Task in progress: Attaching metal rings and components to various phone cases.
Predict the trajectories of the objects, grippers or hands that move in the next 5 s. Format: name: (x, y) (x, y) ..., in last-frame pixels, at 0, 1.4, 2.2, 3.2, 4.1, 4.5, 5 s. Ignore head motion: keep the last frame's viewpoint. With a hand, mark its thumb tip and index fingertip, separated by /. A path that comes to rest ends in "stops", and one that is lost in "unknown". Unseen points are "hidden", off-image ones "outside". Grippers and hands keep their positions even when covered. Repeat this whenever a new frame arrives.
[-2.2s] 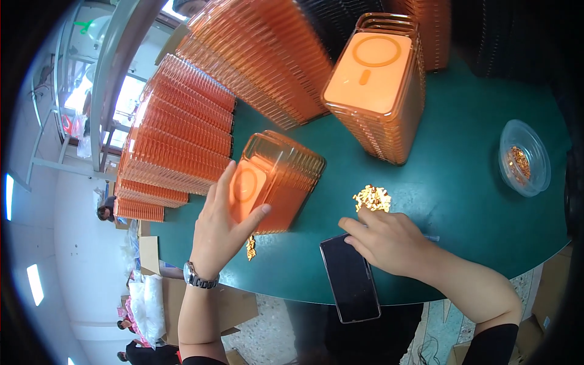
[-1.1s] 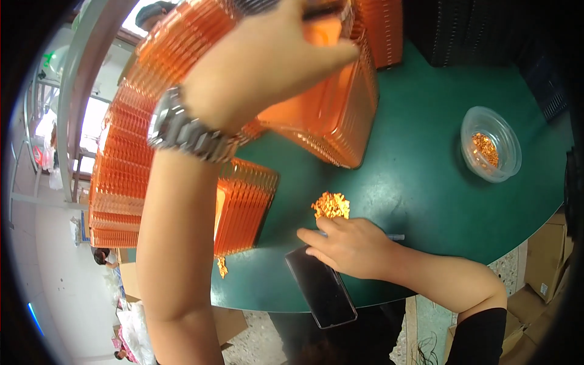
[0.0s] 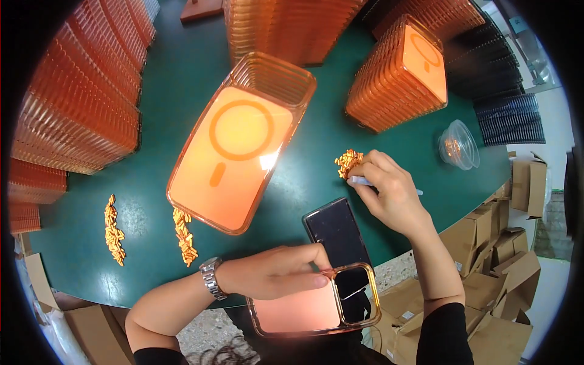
light blue pen-shaped tool: (383, 185) (367, 179) (330, 278) (334, 279) (231, 251) (236, 242) (301, 272)
orange phone case with clear rim: (310, 303) (275, 317) (268, 313) (259, 318) (289, 329) (286, 328) (265, 318)
left hand: (322, 282)/(327, 276) (280, 307)/(291, 299) (272, 285)/(272, 283) (273, 288)/(256, 282) (287, 307)/(291, 299) (275, 312)/(282, 301) (268, 295)/(277, 281)
right hand: (356, 184)/(353, 176) (352, 179)/(354, 168) (307, 283)/(298, 277) (304, 289)/(299, 273) (216, 251)/(214, 244) (221, 244)/(224, 239) (279, 271)/(280, 265)

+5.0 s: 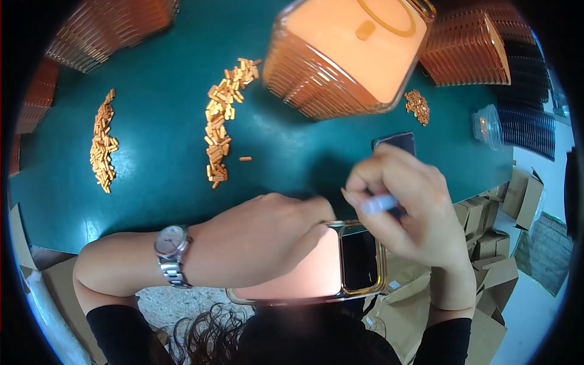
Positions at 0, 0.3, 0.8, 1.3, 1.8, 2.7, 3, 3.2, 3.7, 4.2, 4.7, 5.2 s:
light blue pen-shaped tool: (388, 202) (383, 223) (384, 220) (388, 232) (388, 226) (160, 121) (175, 123) (177, 124) (172, 127) (281, 211) (380, 220) (376, 225)
orange phone case with clear rim: (308, 267) (310, 268) (304, 270) (297, 275) (302, 273) (323, 263) (321, 262) (318, 264) (314, 265) (275, 272) (309, 261) (302, 267)
left hand: (320, 236)/(331, 218) (316, 230)/(312, 222) (314, 229)/(307, 220) (309, 235)/(298, 223) (322, 230)/(306, 216) (330, 227)/(361, 212) (333, 228)/(361, 208) (338, 233)/(362, 207) (331, 233)/(360, 210) (301, 240)/(340, 208) (319, 223)/(309, 216) (306, 231)/(296, 218)
right hand: (355, 200)/(362, 191) (345, 236)/(357, 226) (348, 227)/(353, 218) (343, 242)/(345, 214) (343, 235)/(343, 209) (142, 129)/(144, 126) (160, 131)/(158, 129) (159, 133)/(158, 129) (155, 139)/(157, 131) (251, 200)/(252, 184) (342, 227)/(346, 217) (338, 229)/(341, 217)

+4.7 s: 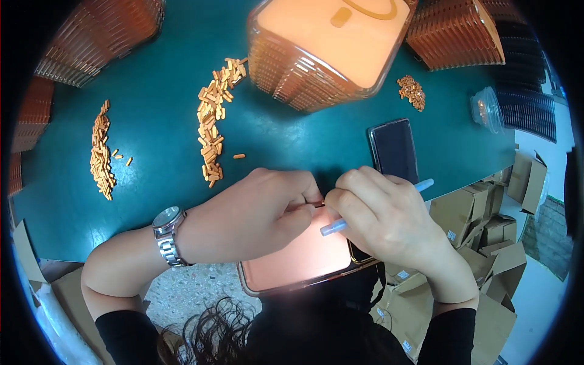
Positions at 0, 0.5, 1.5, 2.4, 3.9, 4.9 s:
light blue pen-shaped tool: (377, 208) (373, 213) (487, 205) (515, 88) (177, 166) (428, 211)
orange phone case with clear rim: (308, 254) (303, 261) (373, 228) (336, 6) (315, 34) (315, 34)
orange phone case with clear rim: (491, 29) (491, 29) (491, 29) (470, 8) (324, 283) (317, 249)
left hand: (315, 215)/(305, 209) (303, 224)/(292, 211) (337, 330)/(350, 212) (369, 57)/outside (345, 256)/(347, 252) (315, 215)/(307, 208)
right hand: (339, 218)/(341, 207) (335, 220)/(337, 207) (434, 197)/(468, 172) outside/(474, 13) (175, 173)/(164, 162) (384, 213)/(383, 201)

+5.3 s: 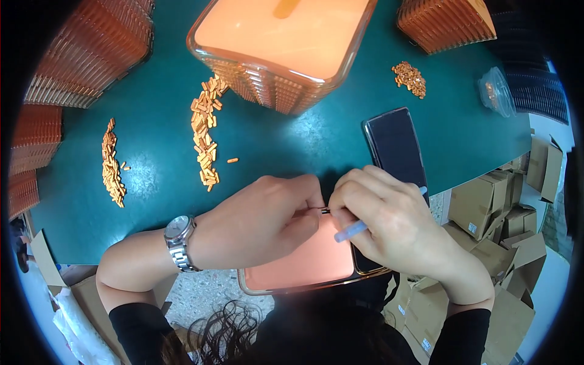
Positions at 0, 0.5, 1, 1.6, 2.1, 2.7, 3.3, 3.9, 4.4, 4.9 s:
light blue pen-shaped tool: (379, 214) (385, 214) (388, 218) (301, 166) (300, 168) (388, 218) (383, 213) (393, 213) (388, 210) (392, 220)
orange phone case with clear rim: (315, 258) (304, 260) (301, 262) (302, 280) (297, 282) (295, 254) (290, 252) (295, 252) (296, 253) (297, 256)
left hand: (315, 219)/(305, 214) (309, 227)/(298, 216) (311, 224)/(298, 215) (324, 251)/(340, 233) (323, 249)/(333, 232) (312, 215)/(309, 209) (316, 216)/(305, 211) (317, 220)/(302, 211) (314, 216)/(300, 207) (315, 227)/(308, 213)
right hand: (343, 220)/(347, 210) (345, 227)/(347, 207) (347, 230)/(342, 213) (266, 169)/(253, 155) (270, 166)/(266, 154) (356, 216)/(361, 205) (346, 220)/(350, 210) (345, 226)/(343, 193) (343, 216)/(342, 198) (347, 223)/(337, 191)

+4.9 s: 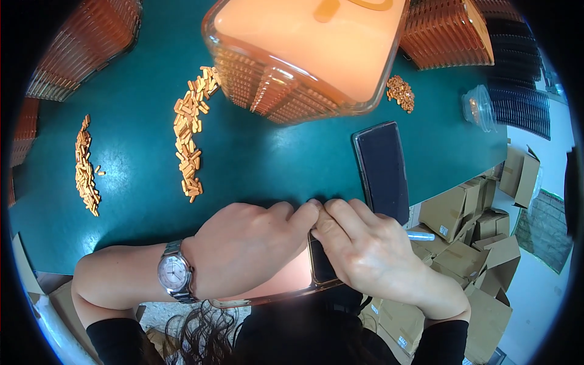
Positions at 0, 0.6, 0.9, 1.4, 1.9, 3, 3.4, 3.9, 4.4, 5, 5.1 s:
light blue pen-shaped tool: (374, 232) (380, 224) (425, 154) (423, 144) (414, 125) (365, 235) (384, 228) (375, 224) (450, 200) (490, 34) (487, 34)
orange phone case with clear rim: (315, 32) (315, 32) (315, 32) (315, 32) (315, 32) (315, 32) (315, 32) (315, 32) (315, 32) (303, 4) (307, 10)
orange phone case with clear rim: (287, 274) (285, 272) (278, 266) (275, 266) (277, 266) (283, 277) (280, 273) (276, 272) (348, 216) (304, 4) (308, 9)
left hand: (297, 238)/(291, 225) (295, 231)/(283, 225) (292, 234)/(293, 223) (291, 236)/(292, 226) (291, 233)/(291, 224) (308, 232)/(290, 224) (307, 233)/(289, 228) (299, 231)/(285, 225) (338, 310)/(323, 224) (352, 52)/outside (355, 58)/outside
right hand: (329, 234)/(320, 203) (330, 236)/(325, 217) (399, 159)/(395, 133) (412, 138)/(405, 120) (398, 120)/(401, 121) (336, 237)/(325, 223) (339, 242)/(332, 200) (326, 228)/(329, 214) (409, 197)/(445, 171) (468, 26)/(484, 12) (466, 19)/(482, 9)

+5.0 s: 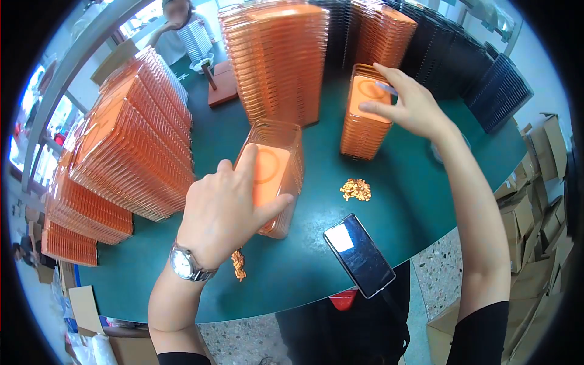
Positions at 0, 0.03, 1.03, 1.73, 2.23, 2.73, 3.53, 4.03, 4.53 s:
light blue pen-shaped tool: (391, 89) (393, 88) (407, 226) (388, 212) (378, 205) (362, 225) (346, 275) (354, 275) (355, 273)
orange phone case with clear rim: (270, 170) (274, 172) (267, 191) stops
orange phone case with clear rim: (270, 170) (274, 171) (267, 191) stops
orange phone case with clear rim: (371, 93) (375, 94) (371, 244) (302, 309) (302, 315) (301, 308) (300, 314) stops
left hand: (283, 199)/(250, 150) (287, 200)/(253, 150) (342, 246)/(346, 223) (312, 289)/(320, 289) (309, 294)/(314, 296) (302, 285)/(305, 285) (303, 289)/(302, 287) stops
right hand: (366, 107)/(381, 70) (366, 100)/(382, 65) (414, 214)/(380, 232) (368, 209)/(356, 200) (368, 204)/(362, 199) (353, 232)/(350, 230) (331, 284)/(329, 277) (329, 289)/(326, 271) (334, 287)/(327, 278)

